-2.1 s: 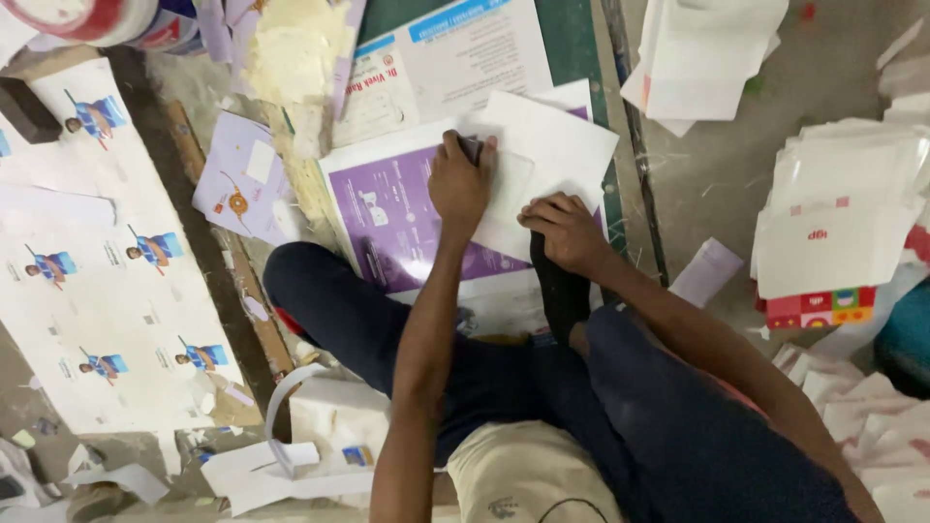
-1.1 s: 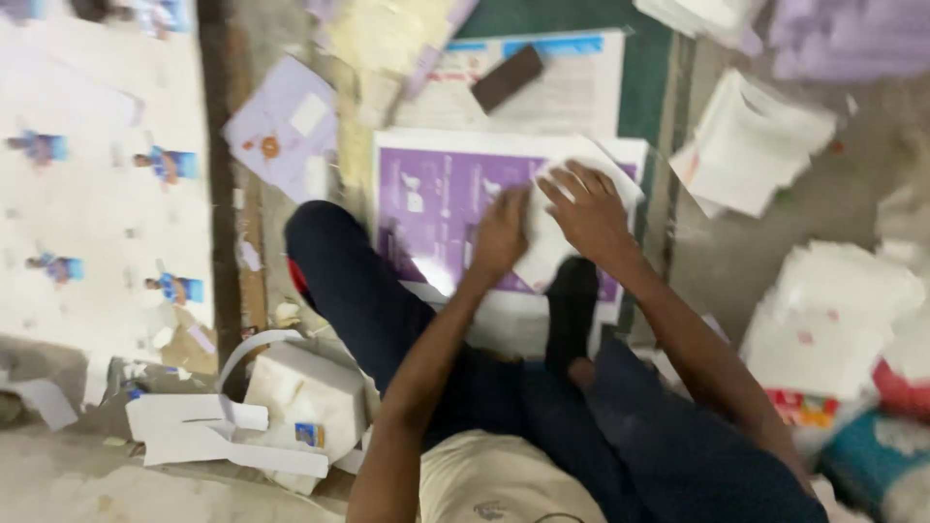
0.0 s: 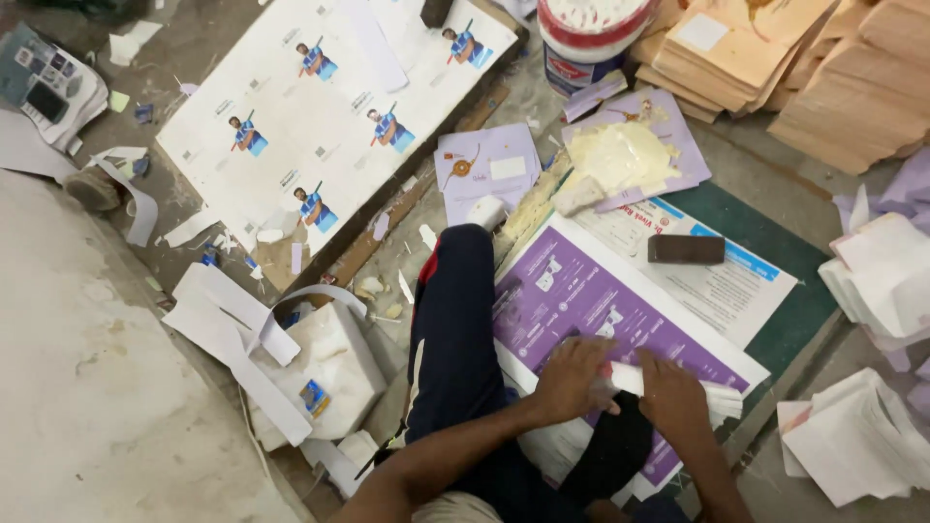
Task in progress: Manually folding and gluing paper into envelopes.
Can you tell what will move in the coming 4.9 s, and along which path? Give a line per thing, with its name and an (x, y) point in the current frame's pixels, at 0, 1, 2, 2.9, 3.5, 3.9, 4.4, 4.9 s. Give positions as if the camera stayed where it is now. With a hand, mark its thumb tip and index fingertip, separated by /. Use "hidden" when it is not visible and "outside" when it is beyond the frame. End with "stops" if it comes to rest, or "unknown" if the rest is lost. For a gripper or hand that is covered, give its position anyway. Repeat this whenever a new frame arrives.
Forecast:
stack of white envelope blanks with red patterned flaps: (647, 384) (719, 382) (717, 410) (716, 418) (694, 362) (714, 357) (693, 379) (686, 381)
left hand: (617, 409)/(616, 352) (663, 381)/(669, 347) (675, 390)/(684, 375) (639, 386)/(650, 374) (648, 363)/(650, 358) (657, 370)/(652, 363) (682, 417)/(701, 368) (676, 419)/(699, 363)
right hand: (644, 398)/(640, 357) (690, 394)/(715, 390) (710, 414)/(727, 408) (710, 431)/(724, 433) (692, 397)/(751, 392) (690, 364)/(704, 358) (685, 392)/(668, 405) (687, 398)/(677, 399)

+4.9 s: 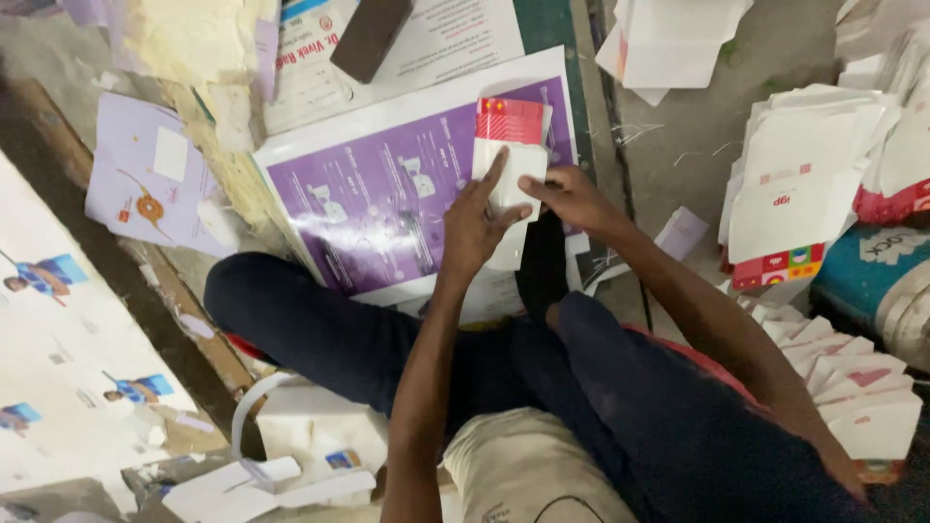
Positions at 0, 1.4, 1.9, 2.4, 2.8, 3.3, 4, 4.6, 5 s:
dark brown block: (372, 33) (372, 33) (372, 33) (372, 33) (372, 33) (372, 33) (440, 49) (473, 146) (454, 209)
stack of white envelope blanks with red patterned flaps: (511, 174) (519, 174) (510, 189) (543, 173) (525, 176) (537, 175) (528, 173) (524, 173) (520, 205)
left hand: (532, 219)/(503, 154) (482, 201)/(473, 153) (486, 120)/(485, 154) (581, 204)/(573, 197) (517, 175)/(523, 175) (462, 136)/(470, 162) (457, 31)/(427, 23) (500, 139)/(449, 112) (472, 192)/(430, 187)
right hand: (526, 186)/(523, 189) (506, 207)/(473, 197) (504, 223)/(477, 211) (519, 227)/(497, 193) (522, 230)/(497, 192) (511, 225)/(489, 202) (510, 232)/(476, 208) (500, 234)/(475, 218) (510, 179)/(472, 171)

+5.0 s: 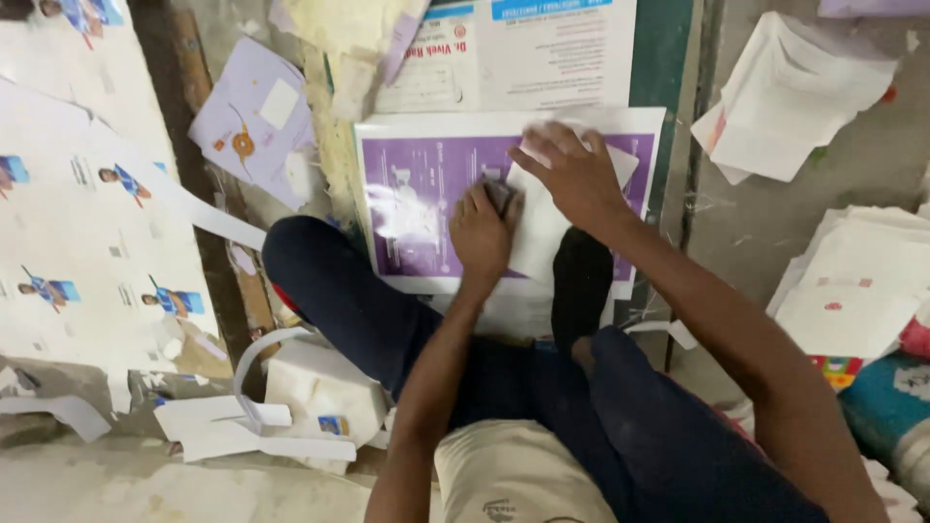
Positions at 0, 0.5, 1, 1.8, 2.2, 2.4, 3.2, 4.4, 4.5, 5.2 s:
dark brown block: (494, 198) (479, 190) (489, 182) (416, 192) (416, 192) (416, 192) (427, 157) (501, 143) (486, 116) (532, 149)
stack of white envelope blanks with red patterned flaps: (559, 206) (539, 202) (548, 194) (545, 194) (539, 195) (542, 190) (528, 205) (556, 181) (553, 173) (561, 175)
left hand: (514, 184)/(475, 172) (501, 163)/(477, 159) (523, 186)/(482, 160) (519, 199)/(509, 212) (514, 202)/(493, 204) (516, 211)/(492, 206) (446, 157)/(418, 156) (519, 130)/(481, 102) (517, 111)/(484, 91) (556, 148)/(518, 109)
right hand: (554, 179)/(519, 164) (572, 165)/(509, 152) (564, 156)/(509, 150) (545, 216)/(550, 148) (534, 232)/(581, 123) (542, 224)/(586, 123) (566, 163)/(495, 143) (542, 243)/(515, 203) (544, 247)/(515, 207) (551, 246)/(528, 212)

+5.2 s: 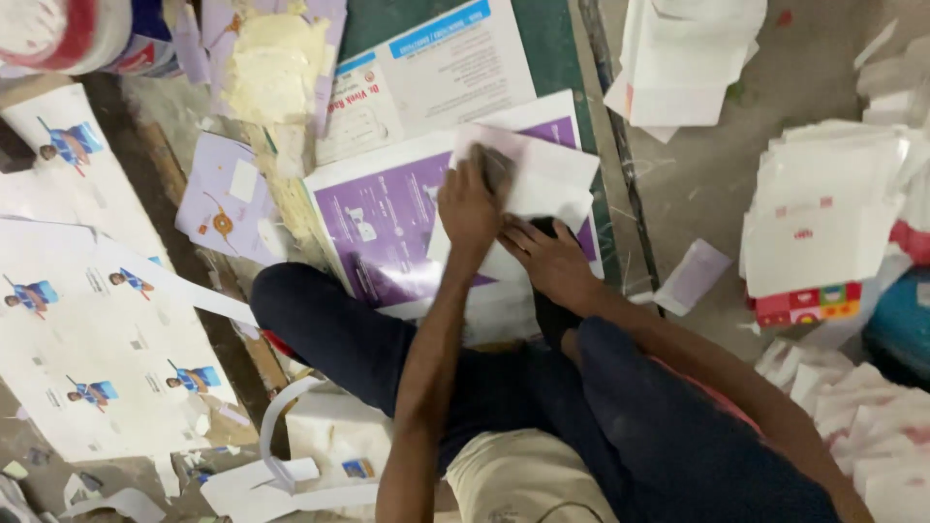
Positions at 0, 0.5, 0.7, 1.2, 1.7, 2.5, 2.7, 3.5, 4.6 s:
dark brown block: (493, 173) (458, 179) (468, 174) (400, 117) stops
stack of white envelope blanks with red patterned flaps: (526, 192) (520, 192) (530, 192) (520, 205) (504, 250) (519, 252) (528, 253) (500, 213) (527, 247)
left hand: (512, 168)/(472, 141) (478, 172)/(443, 153) (475, 163)/(430, 148) (480, 225)/(455, 183) (487, 237)/(477, 201) (524, 268)/(518, 248) (523, 274)/(516, 254) (497, 250)/(452, 211) (499, 254)/(490, 241)
right hand: (531, 259)/(503, 231) (531, 260)/(504, 233) (536, 263)/(511, 239) (512, 233)/(517, 191) (500, 214)/(498, 201) (537, 273)/(541, 255) (537, 273)/(537, 251) (519, 230)/(530, 196) (529, 243)/(543, 218)

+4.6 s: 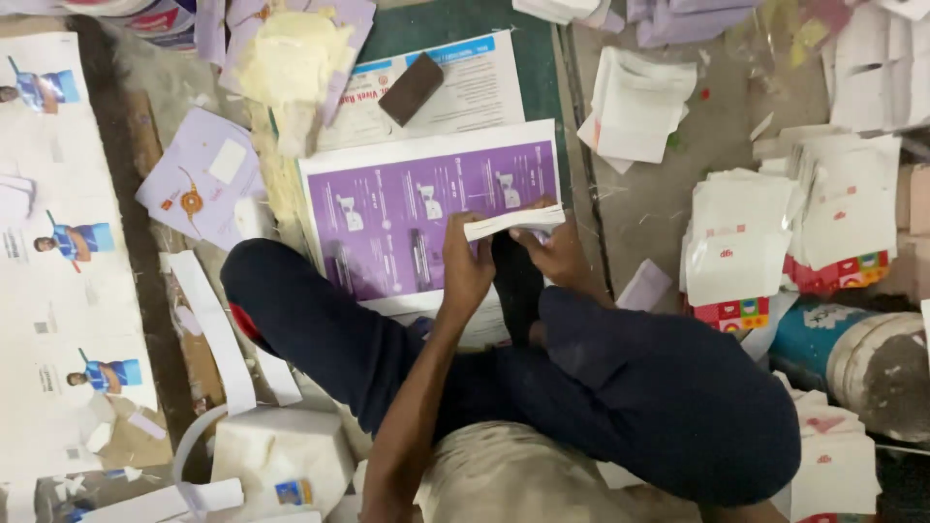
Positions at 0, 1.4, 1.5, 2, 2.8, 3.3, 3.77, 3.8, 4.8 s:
stack of white envelope blanks with red patterned flaps: (514, 222) (484, 214) (481, 208) (471, 203) (504, 195) (494, 203) (492, 207) (495, 204) (507, 212)
left hand: (489, 225)/(483, 210) (441, 207)/(441, 214) (442, 206)/(436, 213) (424, 205)/(417, 199) (490, 216)/(489, 208) (505, 240)/(499, 185) (496, 238)/(495, 188) (495, 236)/(495, 187) (443, 174)/(446, 196)
right hand: (514, 222)/(529, 199) (448, 253)/(431, 173) (441, 252)/(426, 173) (443, 258)/(446, 185) (492, 223)/(505, 188) (502, 228)/(497, 225) (495, 224)/(496, 219) (494, 222)/(497, 216) (479, 214)/(498, 224)

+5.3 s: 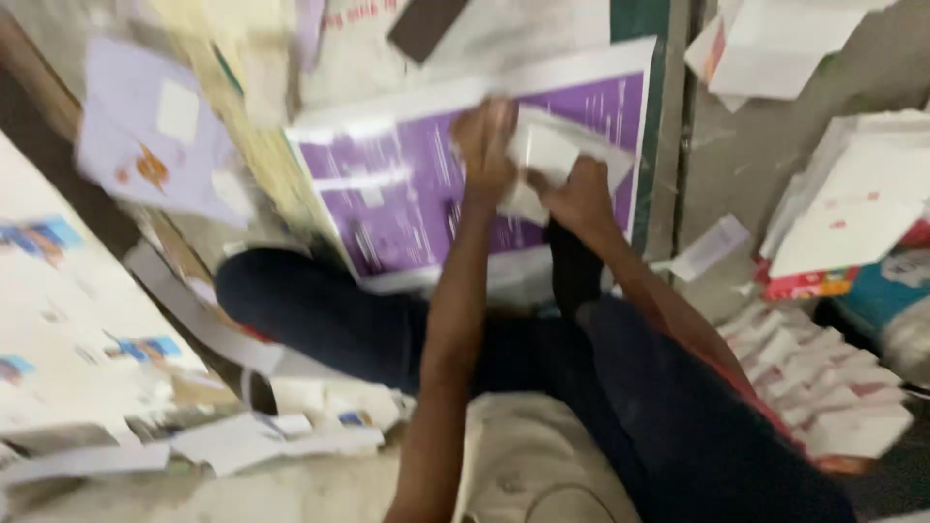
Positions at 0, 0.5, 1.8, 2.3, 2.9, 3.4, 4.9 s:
dark brown block: (427, 20) hidden outside (472, 125) (503, 131) (480, 189) (450, 86)
stack of white envelope blanks with red patterned flaps: (559, 163) (584, 168) (541, 168) (545, 167) (576, 164) (563, 169) (560, 165)
left hand: (477, 121)/(485, 136) (536, 178)/(555, 171) outside (501, 126)/(484, 100) (523, 132)/(504, 106) (505, 177)/(483, 156) (537, 196)/(535, 179)
right hand: (528, 183)/(567, 201) (547, 188)/(565, 183) (518, 186)/(563, 197) (518, 185)/(555, 199) (531, 178)/(556, 175) (530, 182)/(556, 184) (528, 222)/(593, 121)

